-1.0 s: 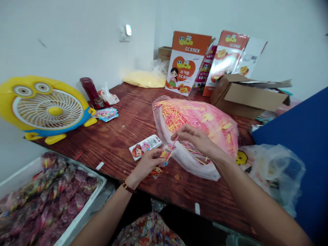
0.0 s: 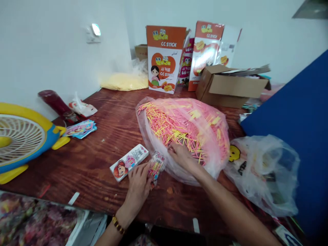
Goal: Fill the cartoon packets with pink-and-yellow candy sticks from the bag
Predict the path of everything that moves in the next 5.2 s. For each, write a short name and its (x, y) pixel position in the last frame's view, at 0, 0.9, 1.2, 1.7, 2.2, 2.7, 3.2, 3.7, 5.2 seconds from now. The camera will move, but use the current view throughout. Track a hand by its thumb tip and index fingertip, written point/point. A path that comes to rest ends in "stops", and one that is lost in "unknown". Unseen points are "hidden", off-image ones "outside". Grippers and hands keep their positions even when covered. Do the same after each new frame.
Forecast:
cartoon candy packet: (129, 162) (129, 162) (132, 158) (131, 162) (130, 162) (129, 162) (127, 160) (154, 174) (156, 177)
bunch of pink and yellow candy sticks: hidden hidden hidden (184, 134) (183, 138) (183, 139) (184, 140) (176, 141) (173, 151)
left hand: (149, 175)/(152, 162) (132, 156)/(131, 152) (132, 155)/(130, 152) (131, 151)/(130, 151) (132, 149)/(130, 149) (131, 149)/(131, 148) (130, 146)/(127, 143) (160, 158)/(155, 161) (160, 163)/(161, 168)
right hand: (170, 150)/(170, 151) (182, 132)/(180, 131) (184, 134)/(181, 134) (181, 138)/(182, 138) (180, 142)/(179, 140) (179, 143)/(178, 142) (183, 139)/(181, 136) (172, 143)/(171, 143) (172, 147)/(170, 147)

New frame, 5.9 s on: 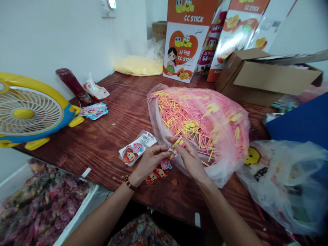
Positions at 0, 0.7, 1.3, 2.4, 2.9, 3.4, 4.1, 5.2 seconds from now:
cartoon candy packet: (165, 163) (161, 161) (156, 162) (164, 165) (157, 175) stops
cartoon candy packet: (137, 148) (137, 148) (137, 148) (137, 148) (137, 148) (138, 148) (140, 143) (149, 163)
bunch of pink and yellow candy sticks: (176, 146) (168, 152) (162, 156) hidden hidden hidden hidden hidden
bunch of yellow candy sticks: hidden hidden hidden hidden hidden (190, 124) (192, 135) (179, 128)
left hand: (172, 153)/(171, 154) (170, 147)/(171, 146) (164, 144)/(170, 143) (159, 167)/(166, 155) (149, 155)/(152, 146) (138, 139)/(136, 133) (142, 139)/(141, 135) (157, 146)/(155, 153)
right hand: (175, 144)/(171, 139) (175, 144)/(166, 136) (173, 149)/(174, 152) (193, 125)/(191, 124) (192, 124)/(190, 123) (193, 128)/(192, 129) (188, 138)/(187, 136) (178, 124)/(176, 123)

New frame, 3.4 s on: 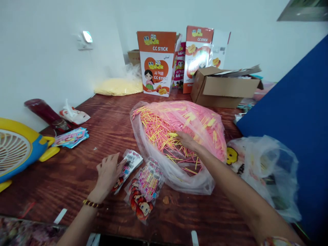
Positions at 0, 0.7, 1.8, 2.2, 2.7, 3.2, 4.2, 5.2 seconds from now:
cartoon candy packet: (125, 170) (126, 164) (135, 186) (139, 183) (141, 175) (139, 179) (149, 192) (147, 192)
cartoon candy packet: hidden hidden (120, 173) (120, 173) (120, 173) (120, 173) (120, 173) (127, 165)
bunch of yellow candy sticks: (173, 135) (176, 146) (156, 145) (148, 154) (146, 159) (143, 167) (151, 179) (151, 178)
left hand: (123, 160)/(120, 154) (128, 160)/(126, 156) (140, 166)/(139, 173) (142, 165)/(143, 168) (143, 160)/(144, 160) (139, 161)/(143, 161) (144, 185)/(144, 170) (127, 161)/(125, 158)
right hand: (177, 138)/(176, 140) (173, 150)/(172, 148) (154, 142)/(153, 141) (144, 155)/(139, 154) (148, 159)/(144, 148) (148, 160)/(150, 163) (178, 139)/(177, 137) (176, 134)/(176, 137)

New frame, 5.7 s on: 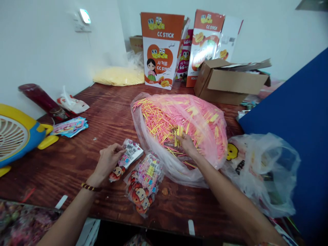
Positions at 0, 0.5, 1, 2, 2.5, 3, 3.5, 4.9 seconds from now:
cartoon candy packet: (122, 161) (121, 164) (120, 163) (140, 175) (138, 176) (139, 176) (143, 179) (138, 179)
bunch of yellow candy sticks: (179, 135) (180, 135) (177, 139) (160, 143) (159, 141) (160, 143) (157, 146) (145, 169)
left hand: (125, 149)/(123, 152) (123, 148)/(125, 148) (124, 147)/(123, 148) (148, 158)/(144, 162) (144, 163)/(141, 169) (144, 162)/(143, 168) (143, 161)/(144, 167) (138, 164)/(139, 170)
right hand: (173, 134)/(176, 136) (175, 136)/(177, 138) (171, 142)/(172, 140) (156, 147)/(155, 147) (154, 145)/(152, 146) (159, 139)/(157, 137) (155, 143)/(153, 142) (153, 162)/(153, 167)

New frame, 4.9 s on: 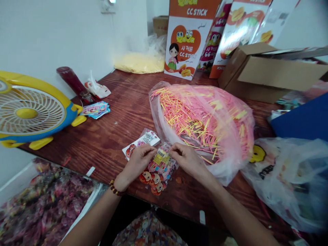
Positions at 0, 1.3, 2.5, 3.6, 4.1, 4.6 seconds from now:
cartoon candy packet: (139, 144) (145, 143) (146, 147) (144, 149) stops
left hand: (157, 151)/(157, 157) (144, 142)/(140, 135) (145, 137)/(143, 139) stops
right hand: (171, 152)/(171, 156) (191, 127)/(191, 128) (202, 135)/(199, 135) (193, 134)/(195, 134) stops

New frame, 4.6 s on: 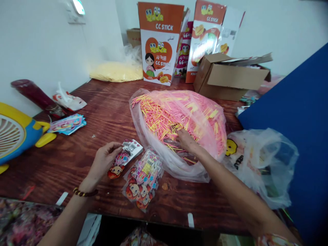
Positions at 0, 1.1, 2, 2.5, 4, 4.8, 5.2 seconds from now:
cartoon candy packet: (121, 161) (121, 162) (133, 174) (138, 177) (141, 165) stops
bunch of pink and yellow candy sticks: hidden (173, 139) (149, 144) (166, 137) (145, 153) (142, 154) (144, 155)
left hand: (125, 148)/(124, 148) (129, 148)/(127, 151) (145, 156)/(142, 160) (146, 157)/(146, 165) (141, 152)/(146, 151) (146, 161)/(144, 159) (146, 162)/(147, 159)
right hand: (177, 138)/(176, 139) (171, 140)/(170, 141) (147, 150)/(150, 152) (163, 134)/(160, 133) (151, 151)/(153, 155) (149, 146)/(153, 148) (148, 148)/(152, 149)

